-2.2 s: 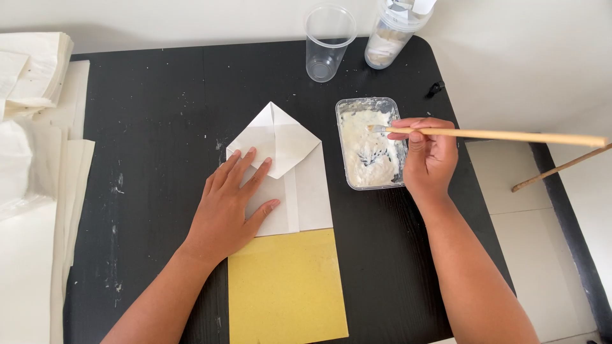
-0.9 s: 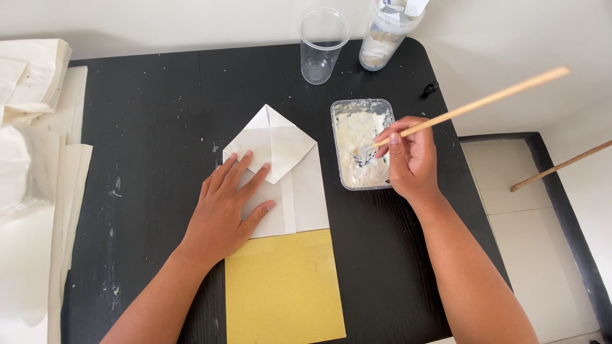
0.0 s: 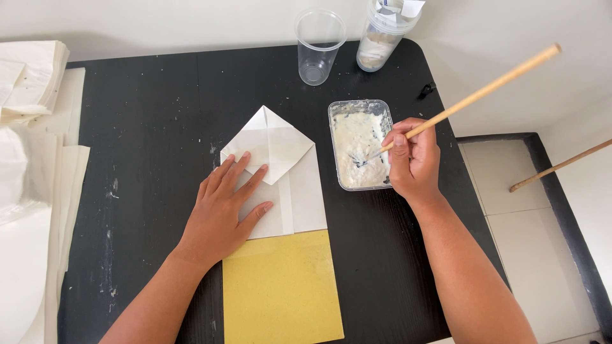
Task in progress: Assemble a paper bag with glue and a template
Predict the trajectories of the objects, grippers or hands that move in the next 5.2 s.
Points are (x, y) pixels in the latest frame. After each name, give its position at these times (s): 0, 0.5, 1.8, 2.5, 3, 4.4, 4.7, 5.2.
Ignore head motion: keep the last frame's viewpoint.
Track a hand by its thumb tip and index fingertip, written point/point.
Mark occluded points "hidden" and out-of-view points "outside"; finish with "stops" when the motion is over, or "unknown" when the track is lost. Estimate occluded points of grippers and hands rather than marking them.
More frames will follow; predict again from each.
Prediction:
long wooden glue brush: (459, 105) (449, 106) (448, 98) (443, 95) (453, 104) (423, 126) (446, 202) (356, 202)
right hand: (400, 134)/(397, 129) (394, 135)/(391, 131) (390, 136)/(387, 132) (390, 136)/(388, 131) (390, 140)/(387, 133) (375, 154)/(370, 149) (378, 163)/(373, 162) (331, 188)/(315, 184)

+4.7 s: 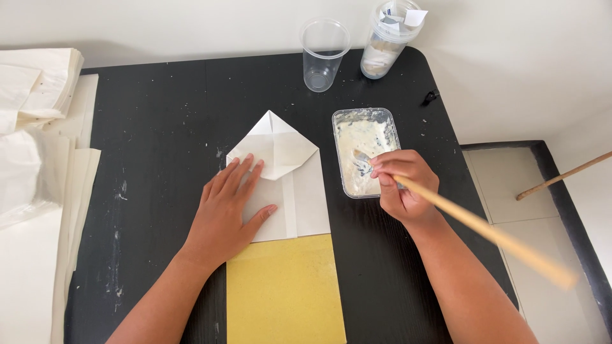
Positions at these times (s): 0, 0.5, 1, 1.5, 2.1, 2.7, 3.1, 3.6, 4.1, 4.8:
long wooden glue brush: (449, 207) (360, 206) (364, 196) (407, 186) (409, 163) (410, 159) (407, 166) (383, 169) (383, 168) (387, 174)
white folded paper bag: (277, 184) (276, 183) (286, 200) (293, 219) (301, 226) stops
yellow cardboard template: (283, 291) (283, 293) (296, 308) (315, 315) stops
left hand: (276, 207)/(265, 166) (269, 206)/(263, 171) (271, 209)/(261, 179) (281, 218)/(288, 195) (287, 222)/(300, 210) (292, 232)/(295, 216) (290, 226)/(283, 215) (298, 231)/(269, 176) (300, 233)/(268, 173) (303, 235)/(269, 174)
right hand: (381, 168)/(376, 167) (335, 192)/(319, 188) (339, 178)/(329, 173) (359, 182)/(343, 177) (354, 177)/(353, 177) (356, 173)/(356, 170) (335, 187)/(334, 181) (315, 194)/(314, 189) (316, 196)/(313, 192) (318, 200)/(315, 197)

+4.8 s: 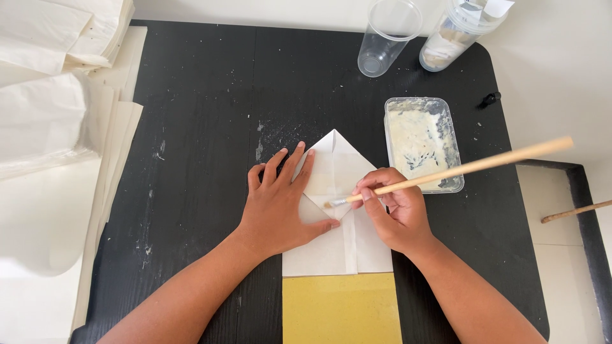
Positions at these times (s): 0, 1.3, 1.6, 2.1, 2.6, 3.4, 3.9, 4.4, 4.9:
long wooden glue brush: (447, 174) (440, 171) (441, 171) (467, 153) (465, 151) (430, 142) (444, 155) (470, 160) (472, 166)
left hand: (340, 224)/(312, 156) (341, 228)/(313, 154) (342, 229)/(313, 154) (334, 236)/(327, 175) (330, 231)/(333, 205) stops
right hand: (363, 191)/(361, 187) (360, 191)/(356, 187) (361, 193)/(357, 190) (389, 179)/(386, 173) (384, 179)/(381, 173) (368, 185)/(369, 176) (377, 191)/(369, 181) (391, 182)/(384, 179) (389, 181)/(382, 181)

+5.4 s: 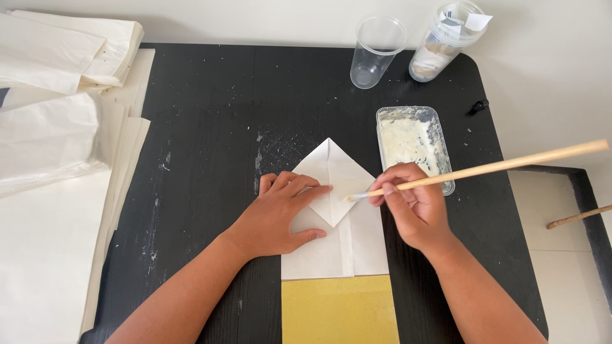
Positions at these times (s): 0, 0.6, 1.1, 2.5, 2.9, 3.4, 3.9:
long wooden glue brush: (473, 171) (428, 188) (432, 165) (457, 148) (477, 163) (429, 179) (430, 168)
left hand: (326, 236)/(328, 196) (328, 239)/(328, 187) (326, 237)/(328, 210) (326, 237)/(327, 209) (325, 237)/(326, 203) (327, 238)/(328, 193) (326, 236)/(329, 211)
right hand: (384, 186)/(379, 183) (353, 206)/(349, 206) (366, 195)/(361, 192) (383, 180)/(380, 174) (390, 184)/(386, 176) (357, 199)/(354, 196) (365, 198)/(361, 193)

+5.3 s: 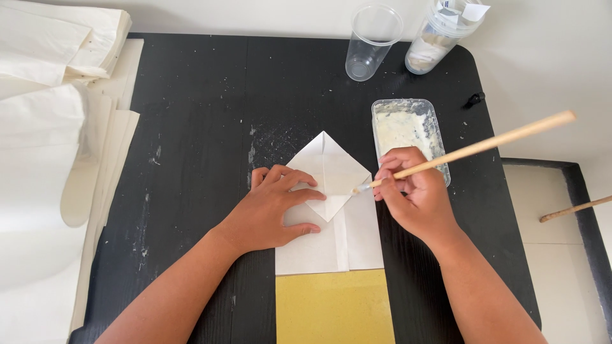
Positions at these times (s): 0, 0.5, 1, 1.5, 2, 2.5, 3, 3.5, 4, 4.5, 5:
long wooden glue brush: (462, 153) (416, 183) (423, 180) (431, 158) (435, 143) (496, 157) (426, 162) (419, 168) stops
white folded paper bag: (327, 210) (327, 210) (326, 210) (326, 210) (327, 211) (327, 211) (330, 214) (329, 213) (323, 211) (314, 208) (299, 207)
yellow cardboard template: (333, 309) (333, 309) (333, 309) (333, 309) (333, 309) (333, 309) (333, 309) (333, 309) (333, 309) (328, 324) (308, 326)
left hand: (320, 232)/(322, 202) (321, 232)/(318, 184) (322, 233)/(320, 188) (321, 232)/(323, 207) (320, 233)/(322, 207) (320, 233)/(323, 205) (317, 222)/(327, 191) (315, 213)/(324, 186) (300, 198)/(311, 190) (283, 194)/(291, 183) (280, 200)/(285, 182)
right hand: (385, 176)/(383, 164) (346, 193)/(342, 188) (349, 195)/(348, 193) (365, 191)/(360, 184) (372, 178)/(370, 171) (425, 146)/(428, 146) (442, 148)/(418, 123) (444, 150)/(410, 137) (347, 216)/(333, 183) (328, 203)/(316, 183) (311, 198)/(297, 180)

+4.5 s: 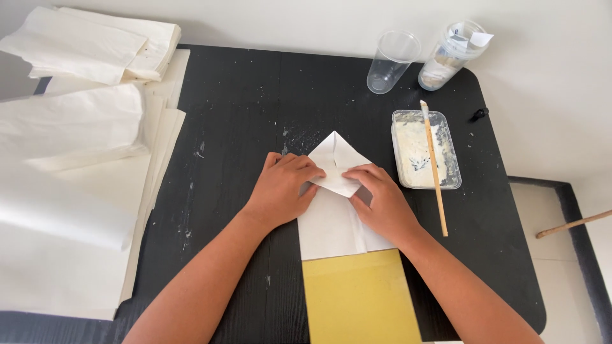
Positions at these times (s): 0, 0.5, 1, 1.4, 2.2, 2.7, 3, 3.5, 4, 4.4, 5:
white folded paper bag: (341, 201) (329, 198) (333, 200) (327, 192) (333, 196) stops
yellow cardboard template: (359, 299) (342, 298) (346, 295) (327, 286) (335, 280) (335, 287) (335, 289) stops
left hand: (315, 187)/(321, 177) (314, 190)/(318, 175) (313, 177)/(319, 172) (309, 179)/(316, 169) (323, 192)/(322, 180) (326, 174)/(331, 161) (327, 185)/(327, 174) (314, 187)/(311, 187) (326, 195)/(324, 175) (315, 192)/(306, 183) (333, 199)/(330, 169)
right hand: (353, 197)/(343, 178) (339, 191)/(328, 174) (342, 189)/(336, 173) (343, 186)/(337, 170) (344, 195)/(337, 176) (343, 174)/(341, 166) (344, 181)/(345, 181) (335, 191)/(333, 169) (352, 190)/(352, 187) (345, 191)/(344, 181) (351, 183)/(352, 183)

